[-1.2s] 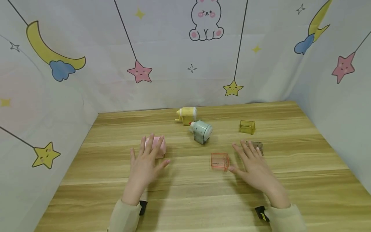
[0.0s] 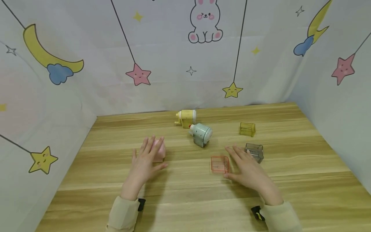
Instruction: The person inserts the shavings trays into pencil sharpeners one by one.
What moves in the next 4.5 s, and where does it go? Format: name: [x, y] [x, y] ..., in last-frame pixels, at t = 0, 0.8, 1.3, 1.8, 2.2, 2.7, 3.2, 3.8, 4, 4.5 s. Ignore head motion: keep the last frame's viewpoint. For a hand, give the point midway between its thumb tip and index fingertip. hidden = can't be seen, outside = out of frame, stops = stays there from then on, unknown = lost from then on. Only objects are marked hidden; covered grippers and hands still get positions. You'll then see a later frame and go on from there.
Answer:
pink pencil sharpener: [157, 149] [157, 149] [157, 149] [158, 149] [159, 150] [162, 151] [166, 152] [170, 153] [173, 153] [177, 154]
transparent orange-pink shavings tray: [220, 164] [220, 164] [220, 164] [220, 165] [219, 164] [218, 164] [217, 163] [214, 162] stops
left hand: [162, 151] [161, 149] [158, 148] [158, 149] [159, 150] [162, 151] [166, 152] [170, 153] [172, 153] [176, 154]
right hand: [221, 160] [217, 161] [217, 163] [217, 163] [217, 163] [215, 163] [214, 163] [212, 162] stops

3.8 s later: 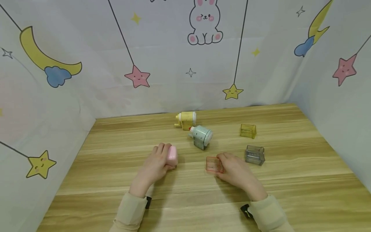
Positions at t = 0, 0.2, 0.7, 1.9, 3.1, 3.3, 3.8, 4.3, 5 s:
pink pencil sharpener: [170, 156] [173, 157] [177, 157] [182, 158] [188, 159] [189, 160] [191, 160] stops
transparent orange-pink shavings tray: [214, 165] [214, 165] [213, 164] [207, 164] [204, 164] stops
left hand: [170, 156] [172, 156] [176, 157] [180, 157] [186, 159] [187, 159] [190, 160] stops
right hand: [212, 164] [212, 164] [211, 164] [206, 164] [203, 164] [202, 164] [201, 165] [200, 164] [197, 165]

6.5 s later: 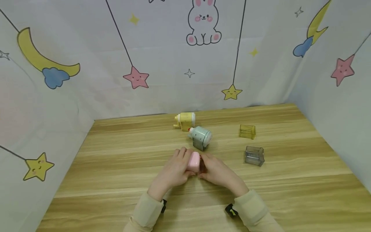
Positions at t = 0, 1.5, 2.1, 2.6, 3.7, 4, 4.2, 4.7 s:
left hand: [191, 162] [190, 161] [190, 161] [190, 161] [193, 145] [193, 139] [195, 137] unknown
right hand: [194, 164] [192, 165] [191, 165] [191, 164] [196, 162] [200, 162] [206, 159] [210, 156]

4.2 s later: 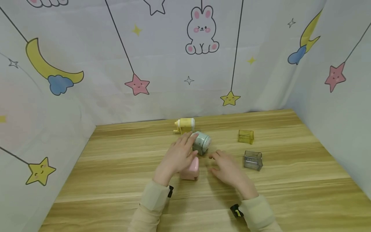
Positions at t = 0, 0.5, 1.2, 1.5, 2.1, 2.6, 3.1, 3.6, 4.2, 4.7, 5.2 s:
pale green pencil sharpener: [201, 142] [201, 142] [201, 142] [201, 142] [201, 142] [201, 142] [201, 142] [205, 143] [206, 145] [208, 145] [212, 147]
right hand: [205, 163] [209, 160] [222, 154] [229, 152] [236, 154] [241, 157] [243, 157] [247, 158] [247, 158] [246, 158] [243, 157]

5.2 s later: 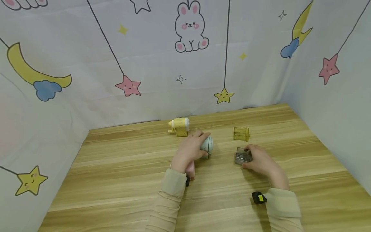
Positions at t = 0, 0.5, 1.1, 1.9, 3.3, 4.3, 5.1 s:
pale green pencil sharpener: [206, 146] [207, 146] [212, 148] [217, 150] [224, 152] [227, 153] [228, 154]
transparent gray shavings tray: [243, 156] [242, 157] [238, 157] [236, 157] stops
left hand: [206, 143] [206, 144] [211, 146] [216, 147] [221, 150] stops
right hand: [238, 156] [236, 156] [233, 156] [230, 157] [227, 157] [225, 157] [222, 157]

